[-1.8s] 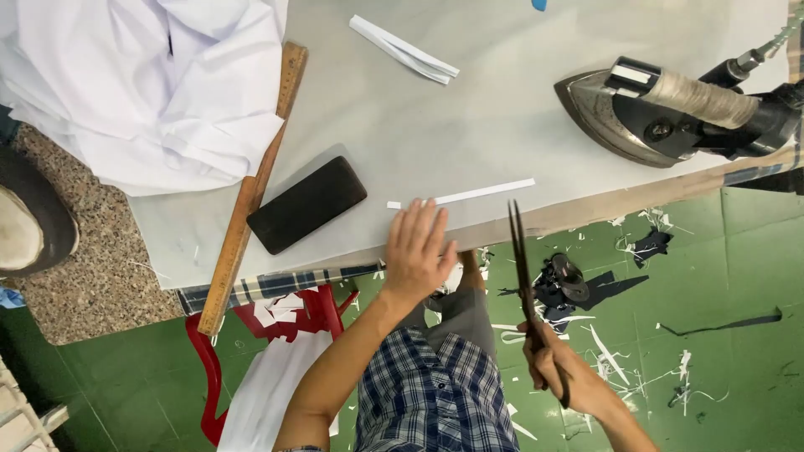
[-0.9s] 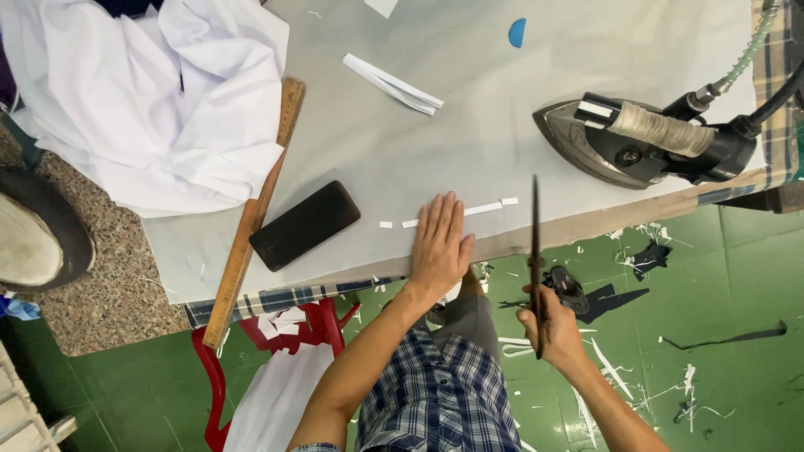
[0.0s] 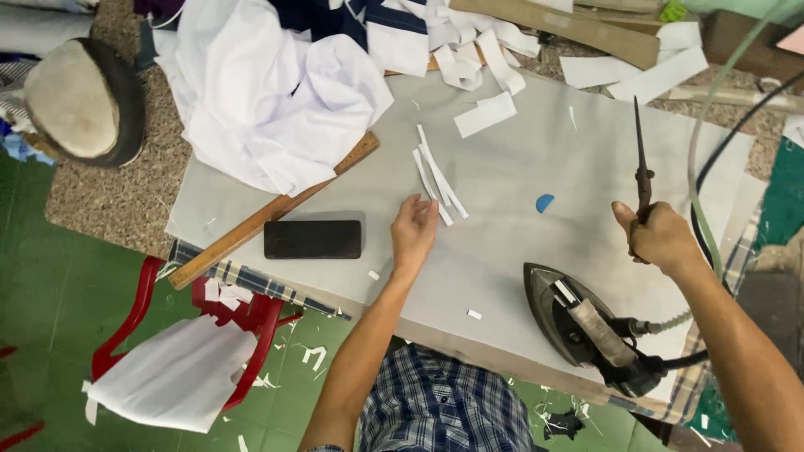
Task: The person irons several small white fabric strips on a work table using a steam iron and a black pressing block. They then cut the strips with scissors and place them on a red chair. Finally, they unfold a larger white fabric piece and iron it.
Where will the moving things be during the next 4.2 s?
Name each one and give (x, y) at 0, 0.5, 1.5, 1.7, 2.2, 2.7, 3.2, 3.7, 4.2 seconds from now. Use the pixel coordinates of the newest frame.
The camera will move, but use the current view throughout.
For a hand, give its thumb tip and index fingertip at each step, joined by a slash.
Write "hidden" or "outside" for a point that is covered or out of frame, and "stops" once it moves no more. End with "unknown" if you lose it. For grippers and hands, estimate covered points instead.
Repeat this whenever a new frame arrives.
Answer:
steam iron: (588, 326) (588, 326) (602, 305) (615, 291) (620, 314) (620, 314) (586, 325) (559, 348) (585, 343)
black pressing block: (313, 239) (322, 231) (332, 171) stops
wide white fabric strip: (485, 114) (485, 114) (488, 117) (438, 139) (252, 270) (299, 240) (404, 269) stops
left hand: (434, 204)/(420, 196) (375, 250)/(343, 222) (469, 126)/(457, 125) (420, 148)/(413, 145) (227, 265)/(221, 263) (314, 259)/(316, 255) (418, 325)/(398, 285) (322, 339)/(325, 312) (452, 320)/(436, 293)
right hand: (615, 204)/(636, 240) (604, 214)/(636, 206) (600, 281)/(632, 289) (612, 272)/(644, 279) (473, 315)/(504, 295) (474, 288)/(474, 282) (591, 294)/(619, 300) (554, 326)/(583, 324) (569, 316)/(607, 302)

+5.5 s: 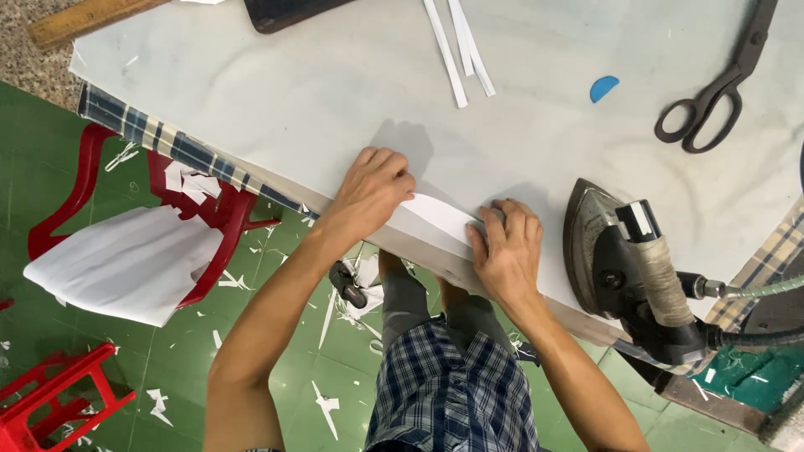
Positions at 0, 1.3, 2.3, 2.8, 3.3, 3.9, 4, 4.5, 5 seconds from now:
steam iron: (628, 266) (619, 268) (546, 268) (538, 261) (530, 255) (519, 244) (517, 244) (498, 230) (492, 225)
wide white fabric strip: (442, 217) (425, 206) (421, 207) stops
left hand: (414, 187)/(402, 191) (477, 281)/(471, 224) (479, 276)/(472, 220) (460, 258)/(455, 210) (459, 257)/(453, 208) (433, 239)/(424, 189) (431, 239)/(424, 188) (425, 234)/(421, 186) (414, 227)/(406, 178)
right hand: (470, 226)/(482, 211) (617, 266)/(645, 242) (527, 295)/(552, 265) (524, 288)/(545, 256) (519, 283)/(537, 250) (506, 268)/(525, 238) (505, 268)/(525, 236) (485, 253)/(506, 222) (474, 249)/(496, 214)

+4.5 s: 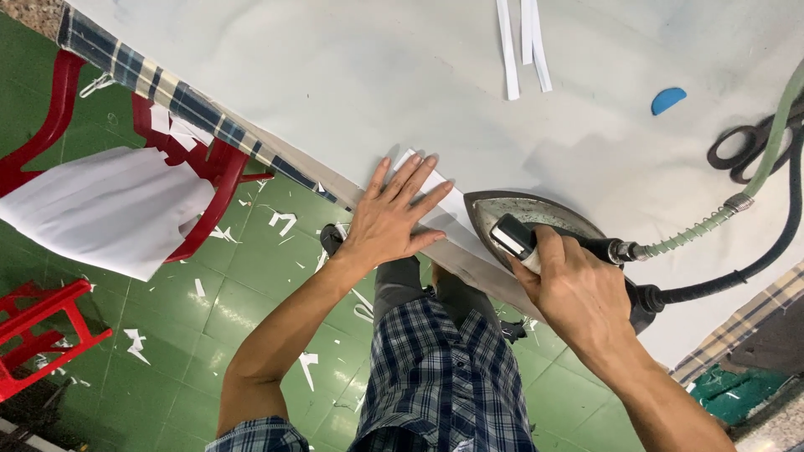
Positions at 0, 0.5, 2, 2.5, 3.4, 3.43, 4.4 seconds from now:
steam iron: (535, 244) (532, 239) (502, 211) (487, 197) (469, 184) (470, 187) (470, 221)
black pressing block: hidden hidden hidden hidden outside outside (301, 132)
wide white fabric strip: (445, 196) (445, 195) (431, 183) (419, 179) stops
left hand: (450, 233)/(454, 182) (440, 224)/(440, 170) (433, 213)/(427, 161) (429, 205)/(416, 150) (396, 2)/outside (394, 19)/outside (343, 144)/(294, 110)
right hand: (515, 263)/(544, 235) (506, 260)/(535, 225) (474, 240)/(507, 198) (460, 217)/(497, 185) (429, 198)/(469, 166) (430, 202)/(467, 163) (436, 214)/(459, 162)

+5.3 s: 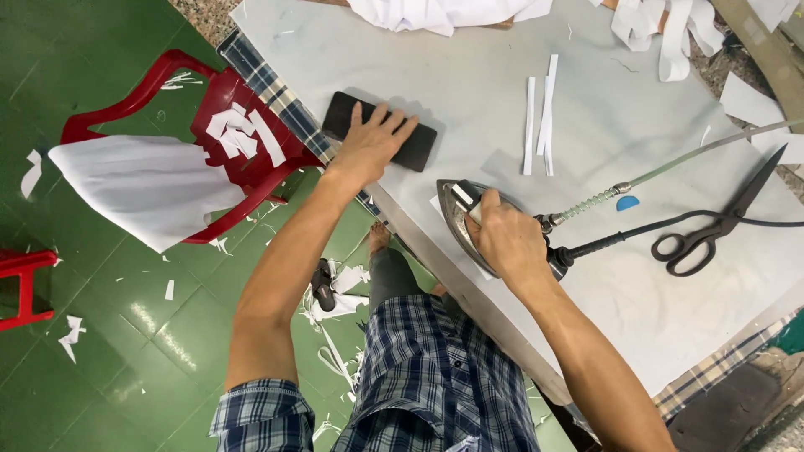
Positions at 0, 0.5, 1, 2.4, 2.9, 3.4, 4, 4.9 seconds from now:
steam iron: (490, 226) (515, 266) (562, 326) (580, 312) (593, 313) stops
black pressing block: (379, 132) (434, 175) (476, 232) (392, 107) (388, 90) stops
wide white fabric strip: (438, 206) (438, 206) (438, 206) (438, 206) (458, 232) (480, 261) (450, 231) (460, 227)
left hand: (381, 162)/(415, 119) (419, 207)/(472, 186) (460, 260)/(514, 246) (397, 146)/(431, 105) (473, 260)/(490, 244) (501, 281)/(494, 274) (441, 211)/(436, 211) (454, 195)/(444, 197)
right hand: (469, 218)/(490, 214) (501, 269)/(521, 260) (555, 341)/(574, 327) (583, 300)/(612, 310) (585, 353)/(634, 330) (482, 326)/(536, 295) (464, 254)/(464, 247) (478, 243)/(486, 237)

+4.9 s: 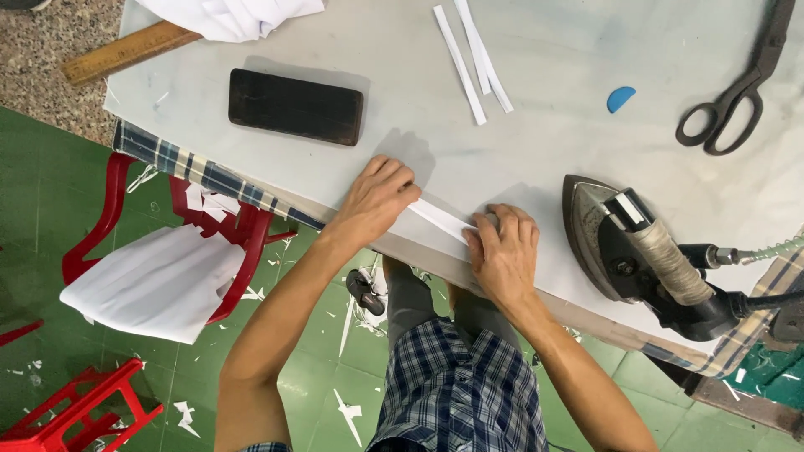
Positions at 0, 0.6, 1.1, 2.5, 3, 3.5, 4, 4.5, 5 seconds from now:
steam iron: (638, 254) (638, 254) (638, 254) (523, 288) (516, 285) (527, 272) (519, 265) (522, 261) (514, 252)
wide white fabric strip: (442, 220) (443, 210) (429, 203) (425, 202) (427, 201) (424, 201) stops
left hand: (418, 190)/(407, 197) (406, 188)/(409, 190) (473, 253)/(472, 214) (461, 250)/(475, 216) (459, 251)/(464, 212) (457, 252)/(456, 209) (457, 249)/(454, 208) (442, 244)/(438, 200) (435, 238)/(433, 195)
right hand: (468, 229)/(475, 219) (480, 230)/(472, 225) (488, 239)/(474, 228) (508, 293)/(549, 276) (492, 283)/(531, 273) (504, 281)/(540, 262) (494, 274)/(524, 246) (498, 273)/(528, 244) (485, 263)/(514, 235)

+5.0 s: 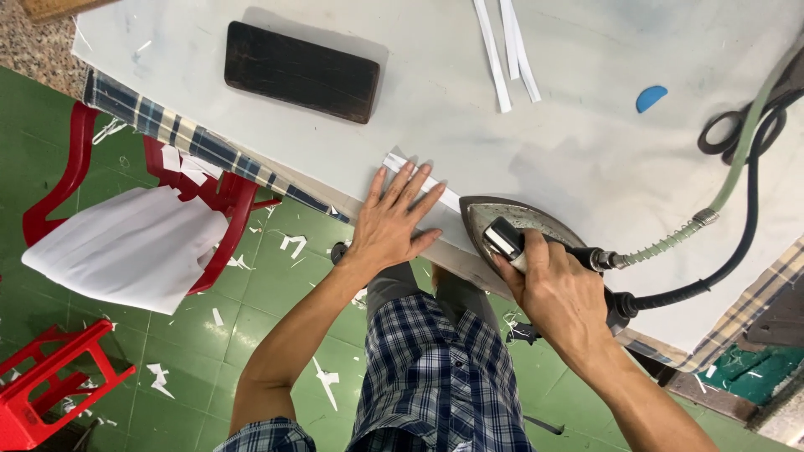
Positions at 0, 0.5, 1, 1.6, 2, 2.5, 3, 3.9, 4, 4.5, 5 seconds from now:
steam iron: (525, 249) (531, 261) (532, 256) (533, 258) (531, 251) (531, 247) (514, 234) (503, 227) (496, 219) (495, 216) (478, 203)
wide white fabric strip: (435, 187) (439, 196) (434, 193) (431, 193) (437, 192) (440, 190) (434, 185) (425, 181) (420, 179) (417, 176) (407, 171)
left hand: (445, 228)/(447, 184) (440, 228)/(441, 179) (434, 235)/(420, 197) (373, 190)/(395, 184) (438, 205)/(420, 171) (444, 225)/(442, 175) (441, 218)/(439, 167) (431, 212)/(426, 160) (430, 211)/(426, 159) (422, 208)/(415, 157) (414, 201)/(403, 147)
right hand: (499, 261)/(531, 234) (613, 351)/(566, 294) (500, 266)/(538, 240) (525, 321)/(553, 271) (535, 326)/(561, 280) (508, 267)/(535, 226) (490, 252)/(515, 216) (477, 245)/(505, 210) (470, 239)/(498, 202) (470, 236)/(502, 200) (454, 224)/(484, 188)

